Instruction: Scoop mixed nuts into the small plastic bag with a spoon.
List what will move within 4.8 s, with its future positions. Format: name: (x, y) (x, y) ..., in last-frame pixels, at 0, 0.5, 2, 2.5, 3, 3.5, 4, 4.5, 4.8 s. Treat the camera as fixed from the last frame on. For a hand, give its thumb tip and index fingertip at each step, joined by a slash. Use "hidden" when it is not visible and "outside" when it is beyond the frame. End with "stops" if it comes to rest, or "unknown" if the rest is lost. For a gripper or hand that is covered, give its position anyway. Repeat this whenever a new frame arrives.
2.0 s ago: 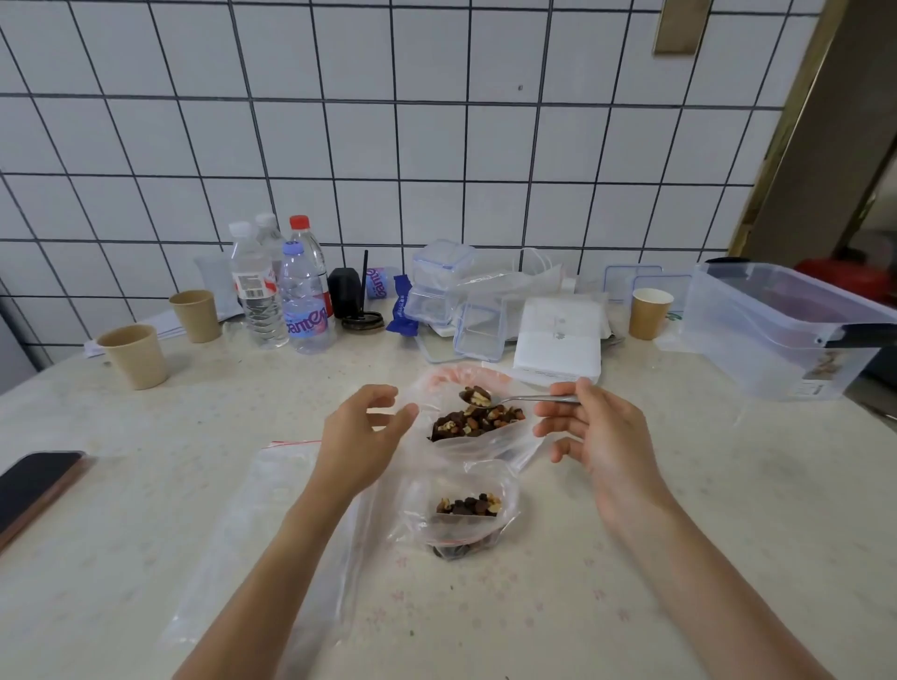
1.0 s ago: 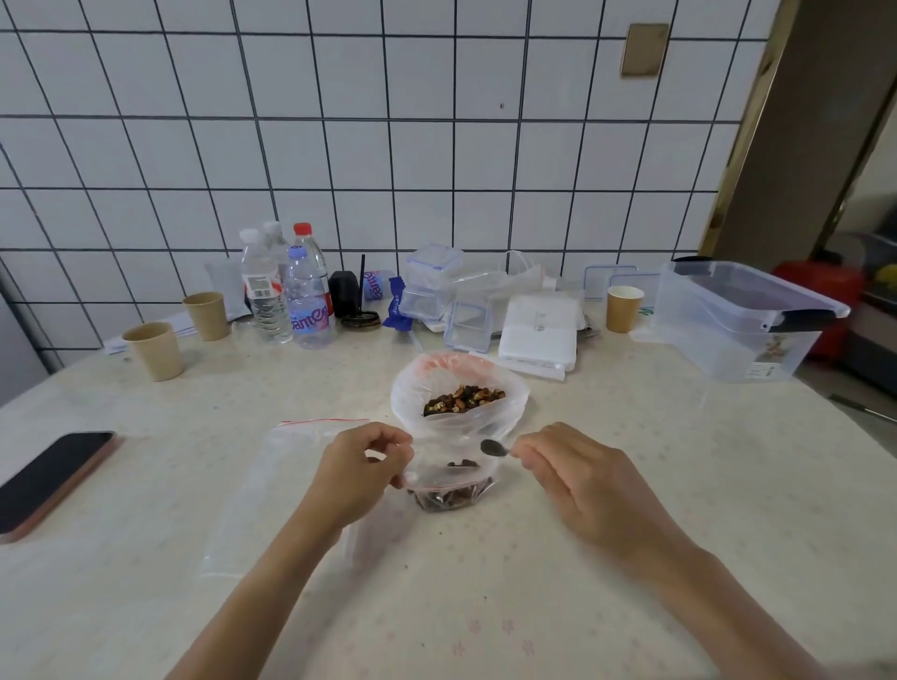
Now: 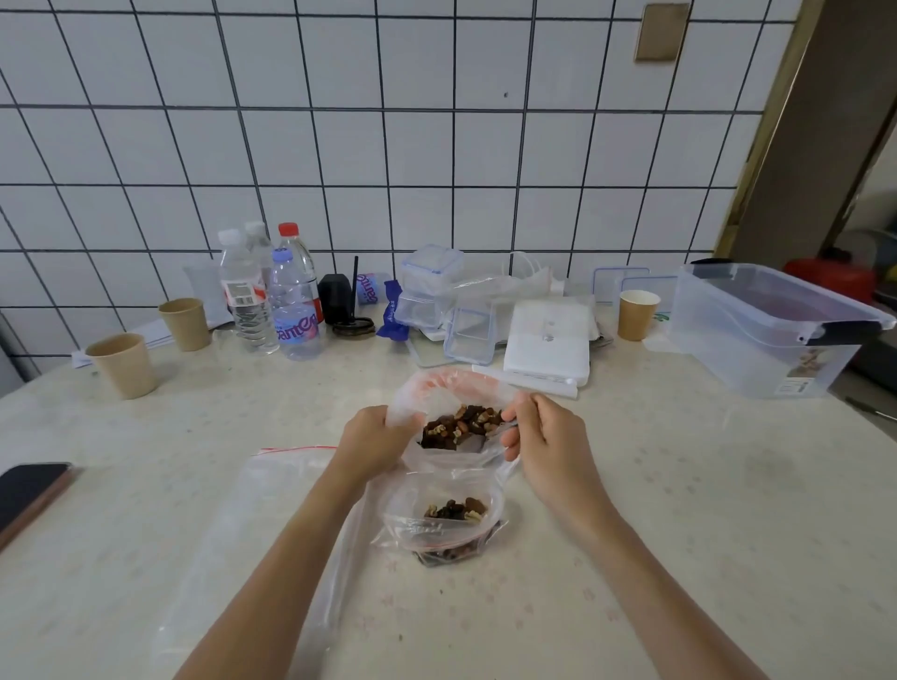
metal spoon: (500, 428) (481, 430) (511, 404) (496, 488) (498, 487) (498, 421) (481, 426) stops
left hand: (421, 411)/(413, 435) (413, 407)/(418, 413) (405, 394)/(395, 380) (403, 485)/(402, 503) (399, 483)/(400, 498) (402, 407)/(372, 387) (418, 399)/(420, 418) (419, 399)/(434, 402) (414, 405)/(428, 404)
right hand: (523, 395)/(507, 427) (512, 407)/(497, 422) (562, 390)/(536, 401) (532, 462)/(508, 479) (535, 470)/(506, 483) (542, 400)/(517, 416) (500, 397)/(488, 421) (497, 406)/(484, 425) (505, 413)/(486, 427)

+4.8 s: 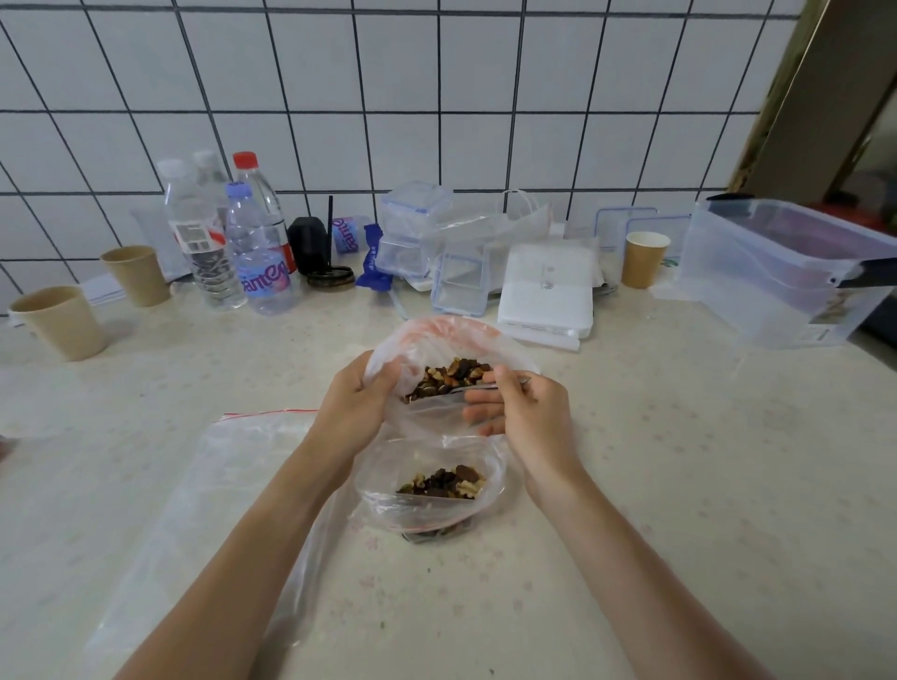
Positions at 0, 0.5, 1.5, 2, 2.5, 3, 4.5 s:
metal spoon: (476, 387) (487, 381) (512, 460) (524, 486) (511, 410) (477, 377) (474, 395)
left hand: (396, 361)/(413, 360) (396, 363)/(412, 343) (397, 452)/(388, 455) (377, 456)/(380, 459) (359, 409)/(355, 426) (403, 381)/(389, 396) (379, 375)/(384, 376)
right hand: (501, 369)/(479, 385) (518, 367)/(495, 379) (570, 425)/(540, 452) (556, 495)/(529, 480) (571, 381)/(535, 407) (498, 340)/(480, 375) (503, 372)/(481, 388)

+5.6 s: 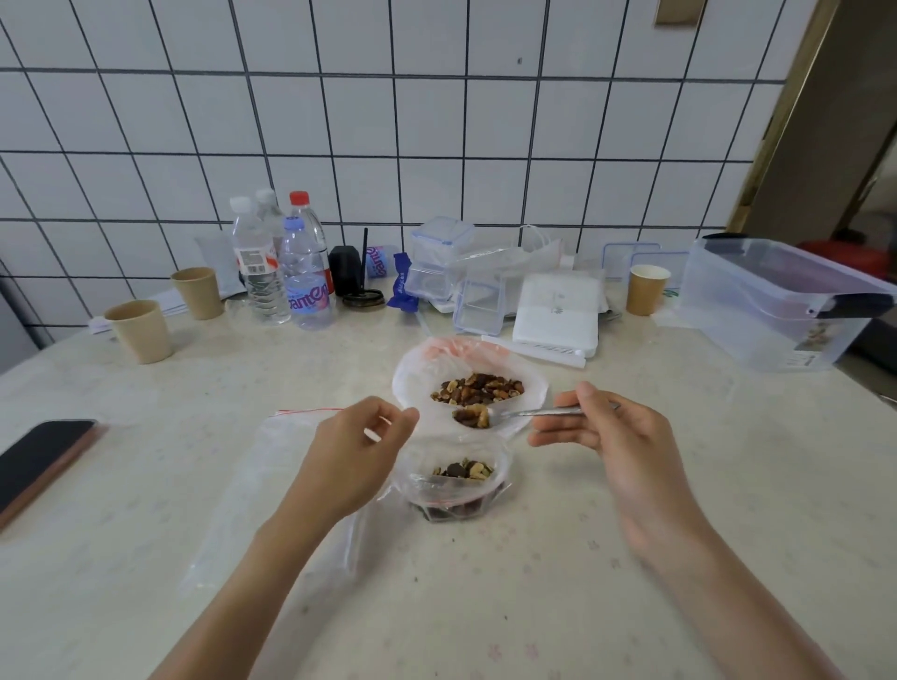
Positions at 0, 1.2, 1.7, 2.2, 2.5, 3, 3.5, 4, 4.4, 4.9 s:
metal spoon: (519, 414) (505, 381) (490, 396) (475, 400) (479, 397) (493, 388) (532, 392) (466, 482) (500, 409) (500, 423)
left hand: (413, 408)/(403, 432) (409, 384)/(384, 388) (429, 365)/(412, 398) (429, 368)/(419, 395) (430, 367)/(424, 387) (420, 362)/(413, 370) (408, 379)/(404, 393) (401, 443)/(407, 456) (402, 443)/(406, 455) (385, 426)/(396, 457)
right hand: (585, 382)/(557, 408) (556, 358)/(527, 378) (504, 371)/(489, 395) (494, 379)/(482, 397) (497, 382)/(488, 387) (524, 377)/(506, 384) (576, 374)/(554, 388) (490, 485)/(473, 478) (535, 393)/(517, 399) (525, 406)/(544, 400)

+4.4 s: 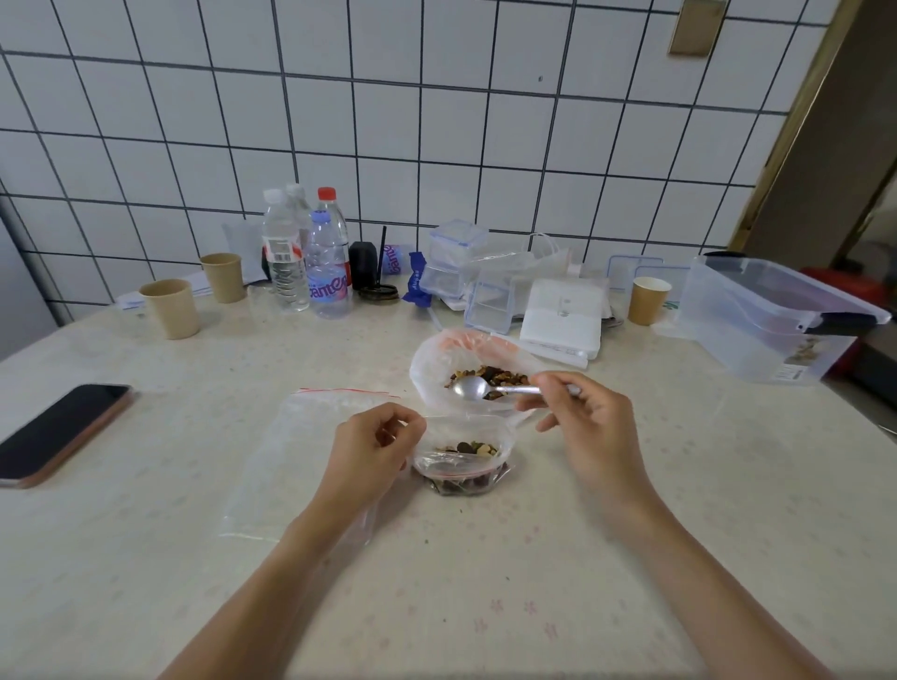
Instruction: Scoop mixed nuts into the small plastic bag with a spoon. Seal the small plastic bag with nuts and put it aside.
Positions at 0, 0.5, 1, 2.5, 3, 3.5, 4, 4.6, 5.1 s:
metal spoon: (513, 390) (516, 411) stops
small clear zip bag with nuts: (462, 458) (461, 457) (468, 457) (476, 453) (484, 441) (487, 437) (498, 425) (483, 428) (481, 418)
left hand: (419, 420)/(423, 431) (406, 402)/(413, 432) (437, 433)/(446, 459) (432, 400)/(440, 421) (456, 398)/(457, 391) (452, 366)/(466, 394) (477, 363)/(462, 365) (449, 360)/(443, 357) (445, 341)/(441, 328)
right hand: (545, 379)/(528, 383) (532, 395)/(549, 392) (502, 442)/(493, 468) (532, 428)/(535, 434) (545, 392)/(550, 393) (536, 377)/(523, 391) (539, 368)/(544, 363) (560, 369)/(555, 383) (556, 363)/(554, 353)

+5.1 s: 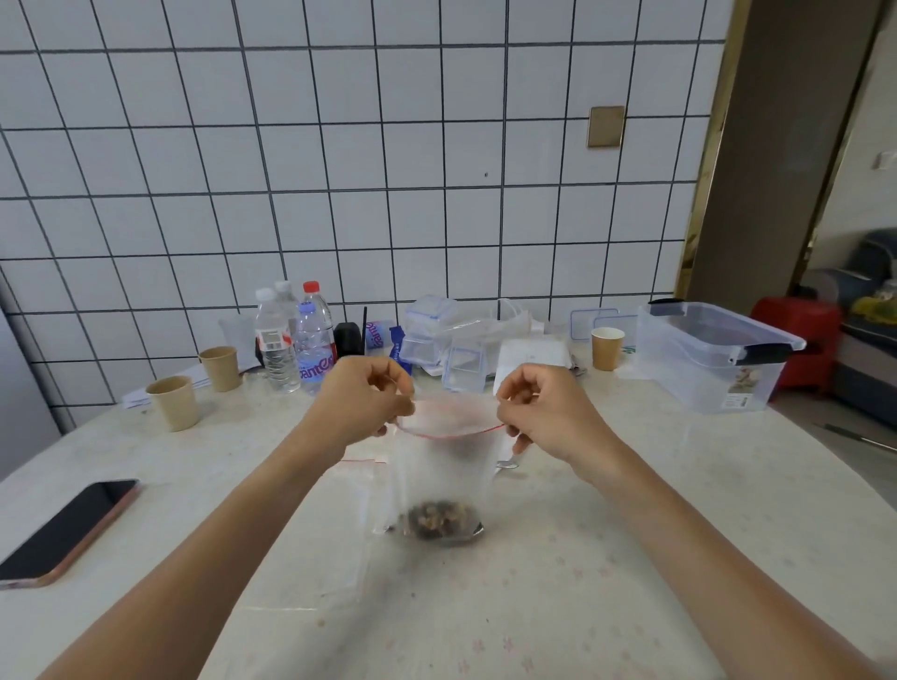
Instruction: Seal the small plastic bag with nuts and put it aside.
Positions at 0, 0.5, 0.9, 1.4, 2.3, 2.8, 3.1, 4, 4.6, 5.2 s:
small clear zip bag with nuts: (446, 471) (442, 488) (438, 487) (455, 473) (449, 493) (458, 472) (458, 479) (464, 495) (586, 399) (571, 398)
left hand: (412, 409)/(405, 398) (432, 425)/(428, 409) (418, 454)/(422, 435) (432, 419)/(409, 410) (449, 439)/(421, 421) (425, 419)/(402, 411) (420, 426)/(414, 401) (434, 476)/(455, 494) (511, 530)/(515, 527) (509, 533)/(516, 525)
right hand: (504, 416)/(501, 409) (484, 418)/(477, 413) (482, 460)/(466, 438) (465, 415)/(504, 418) (479, 463)/(495, 448) (488, 416)/(492, 422) (491, 424)/(493, 419) (475, 491)/(469, 499) (610, 389)/(595, 405) (593, 386)/(596, 410)

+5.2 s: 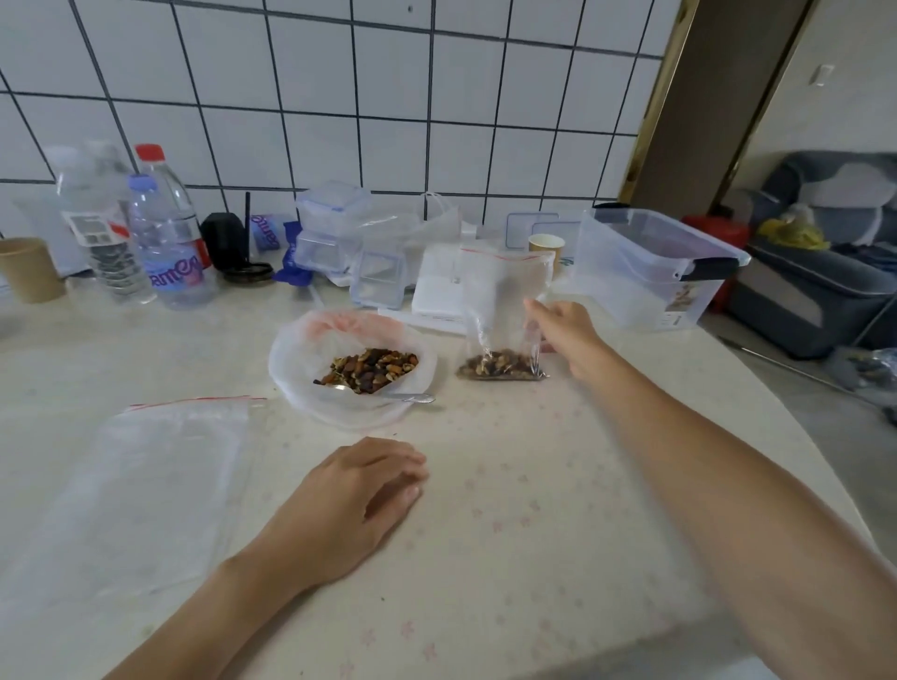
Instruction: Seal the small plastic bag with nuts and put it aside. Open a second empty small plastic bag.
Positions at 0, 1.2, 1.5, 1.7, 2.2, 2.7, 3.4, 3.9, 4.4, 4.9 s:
empty clear zip bag: (144, 494) (177, 486) (168, 483) (161, 477) (320, 438) (355, 439) (358, 459) (370, 441) (366, 393) (364, 383)
left hand: (418, 486)/(428, 473) (126, 445)/(106, 442) (57, 436)/(73, 427) (74, 395)/(84, 384) (252, 330)/(265, 319) (396, 328)/(347, 340) (377, 405)/(307, 431) (286, 355)/(283, 348) (305, 337)/(326, 344) (313, 363)/(343, 352)
right hand: (528, 302)/(529, 331) (344, 494)/(341, 483) (344, 492)/(342, 485) (344, 494)/(344, 479) (361, 337)/(356, 376) (357, 387)/(398, 409) (375, 391)/(402, 368) (429, 358)/(446, 348) (431, 335)/(427, 342) (423, 362)/(414, 366)

